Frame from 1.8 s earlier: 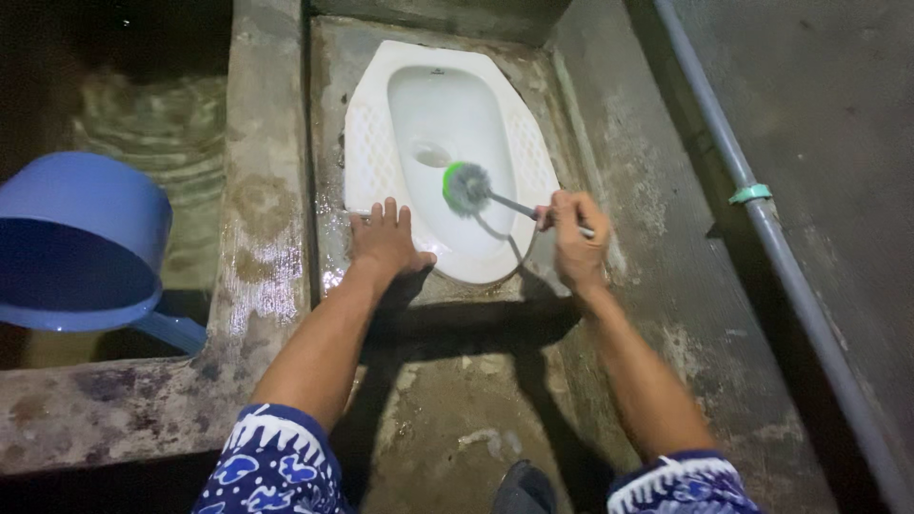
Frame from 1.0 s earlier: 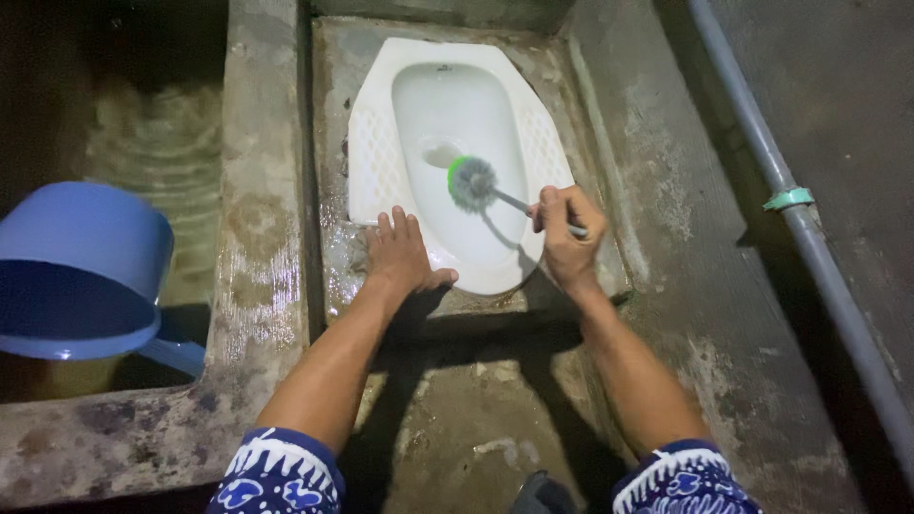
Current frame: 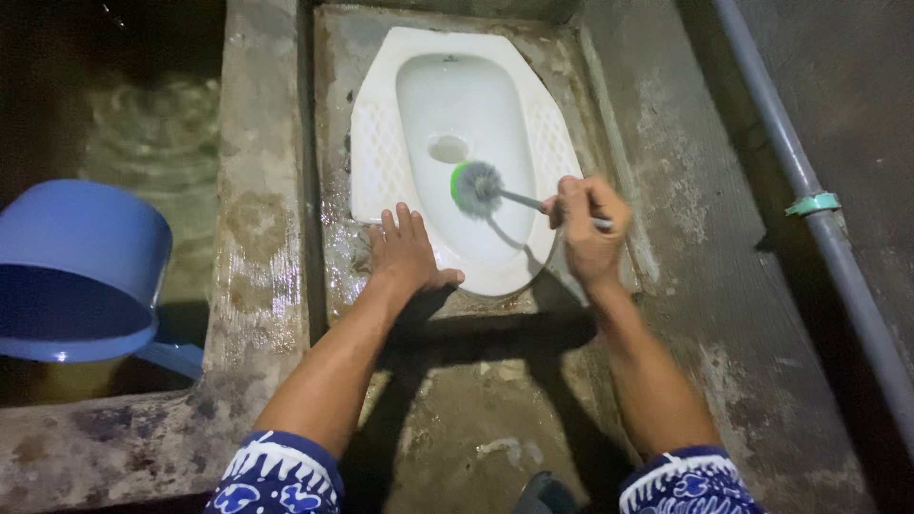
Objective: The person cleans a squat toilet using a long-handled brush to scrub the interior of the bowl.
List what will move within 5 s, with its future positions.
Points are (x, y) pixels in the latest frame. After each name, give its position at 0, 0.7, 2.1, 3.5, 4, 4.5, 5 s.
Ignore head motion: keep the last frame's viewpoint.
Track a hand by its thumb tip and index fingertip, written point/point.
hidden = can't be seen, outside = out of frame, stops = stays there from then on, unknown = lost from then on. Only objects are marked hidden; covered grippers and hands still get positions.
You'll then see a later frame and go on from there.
grey and green toilet brush: (511, 197) (500, 173) (522, 209) (543, 212) (526, 203) (537, 202) (517, 192)
right hand: (569, 182)/(559, 202) (561, 169)/(550, 191) (581, 192)/(571, 215) (563, 216)/(563, 235) (552, 203)/(549, 222) (583, 194)/(577, 213) (538, 200)/(536, 216)

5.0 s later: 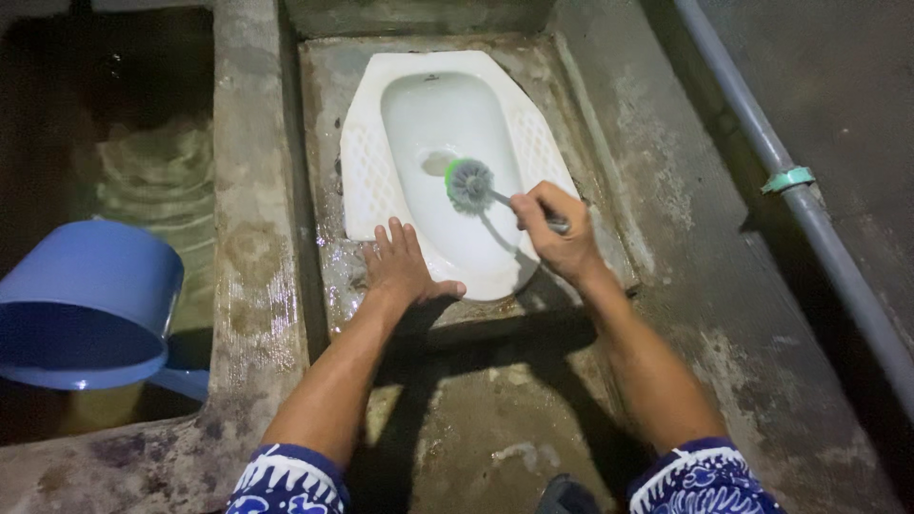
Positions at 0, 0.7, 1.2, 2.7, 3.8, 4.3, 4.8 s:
grey and green toilet brush: (498, 197) (502, 211) (514, 227) (509, 200) (509, 202) (511, 219) (483, 213)
right hand: (519, 203)/(519, 219) (531, 227)/(533, 241) (553, 253)/(553, 262) (528, 238)/(535, 243) (536, 232)/(537, 237) (562, 229)/(558, 240) (537, 200)/(531, 216)

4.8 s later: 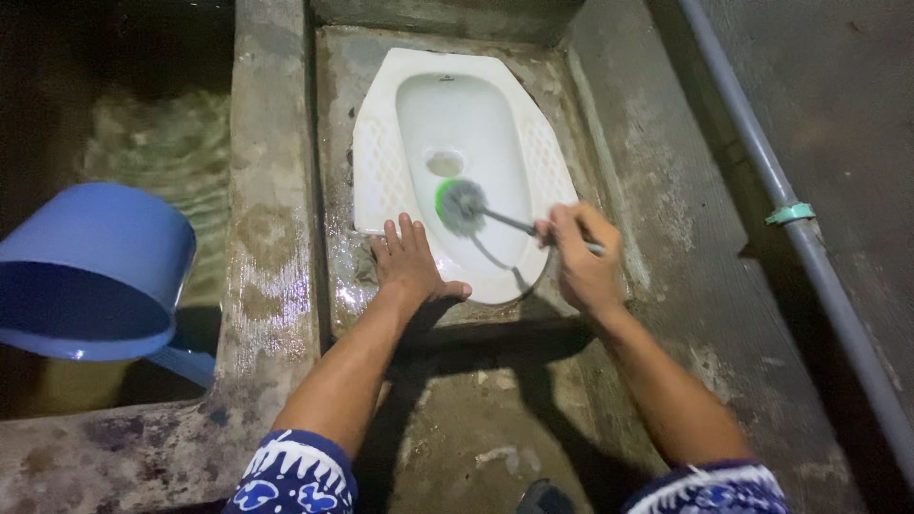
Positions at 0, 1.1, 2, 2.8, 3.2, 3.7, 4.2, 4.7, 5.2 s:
grey and green toilet brush: (497, 217) (537, 244) (532, 217) (534, 222) (547, 244) (544, 246) (544, 239) stops
right hand: (553, 210)/(544, 225) (617, 226)/(605, 246) (562, 220)/(559, 240) (569, 216)/(562, 237) (590, 252)/(583, 263) (565, 259)/(571, 274) (581, 248)/(579, 262) (561, 247)/(564, 261) (556, 270)/(562, 280)

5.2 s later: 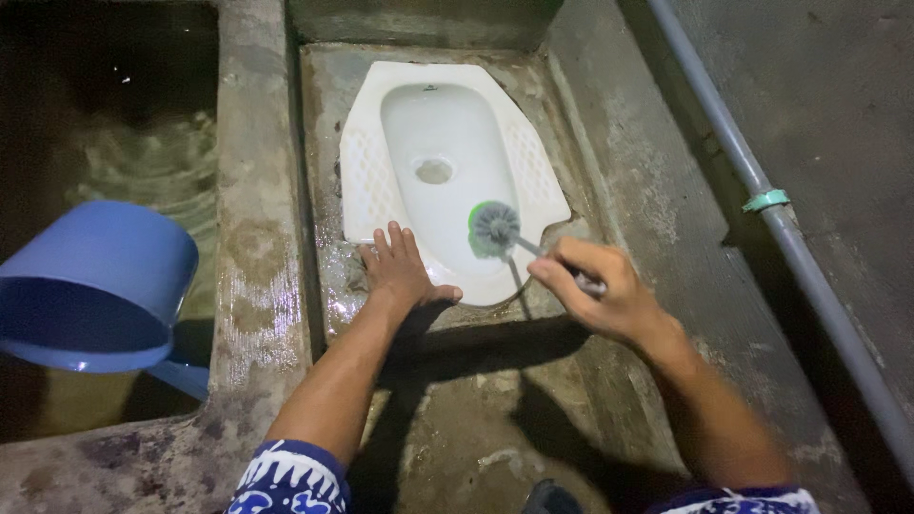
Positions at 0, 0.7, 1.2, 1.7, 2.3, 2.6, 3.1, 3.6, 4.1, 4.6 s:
grey and green toilet brush: (523, 244) (502, 186) (503, 179) (514, 187) (505, 200) (512, 244) (510, 240) (503, 222) (499, 209) (500, 203)
right hand: (542, 274)/(549, 284) (494, 231)/(513, 235) (508, 208)/(520, 211) (540, 193)/(545, 205) (528, 214)/(528, 230) (563, 253)/(560, 264) (547, 246)/(544, 257) (535, 215)/(530, 232) (523, 195)/(514, 216) (517, 197)/(513, 219)

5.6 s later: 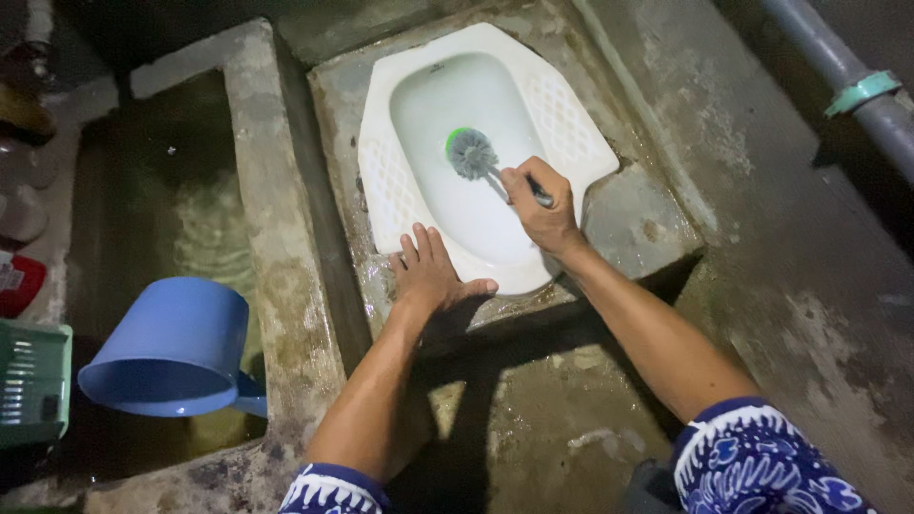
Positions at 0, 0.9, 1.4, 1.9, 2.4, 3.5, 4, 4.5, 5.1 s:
grey and green toilet brush: (494, 171) (500, 208) (502, 192) (498, 185) (501, 185) (493, 195) (482, 188) (481, 198) (481, 174)
right hand: (506, 170)/(509, 191) (512, 187)/(514, 212) (544, 159)/(541, 186) (544, 147)/(540, 175) (556, 136)/(556, 170) (543, 151)/(542, 184) (538, 148)/(542, 182) (528, 147)/(530, 179) (508, 156)/(508, 180)

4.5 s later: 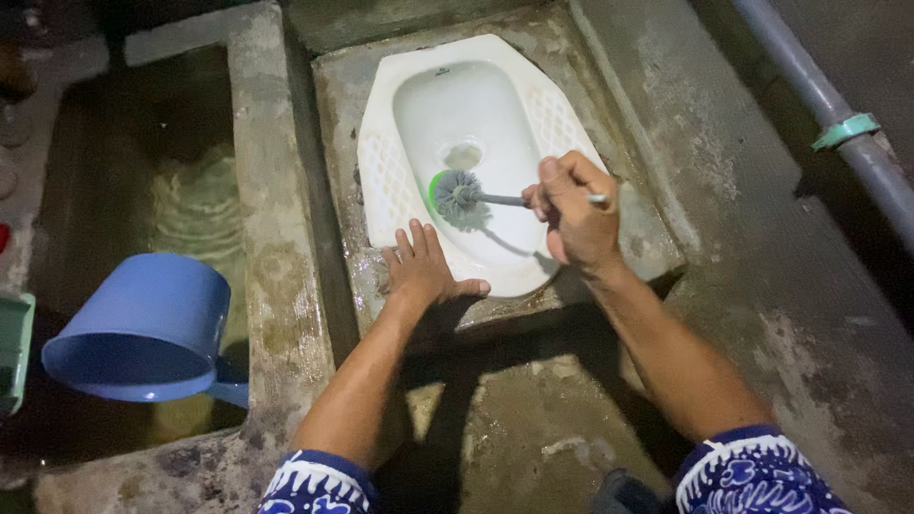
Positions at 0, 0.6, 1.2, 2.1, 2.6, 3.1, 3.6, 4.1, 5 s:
grey and green toilet brush: (497, 200) (493, 179) (501, 194) (494, 184) (499, 189) (507, 198) (516, 198) (530, 196) (549, 193)
right hand: (549, 156)/(546, 187) (522, 164)/(518, 187) (541, 162)/(537, 185) (532, 167)/(531, 190) (543, 163)/(542, 187) (546, 180)/(546, 198) (554, 172)/(559, 195) (563, 179)/(566, 198) (613, 171)/(617, 193)

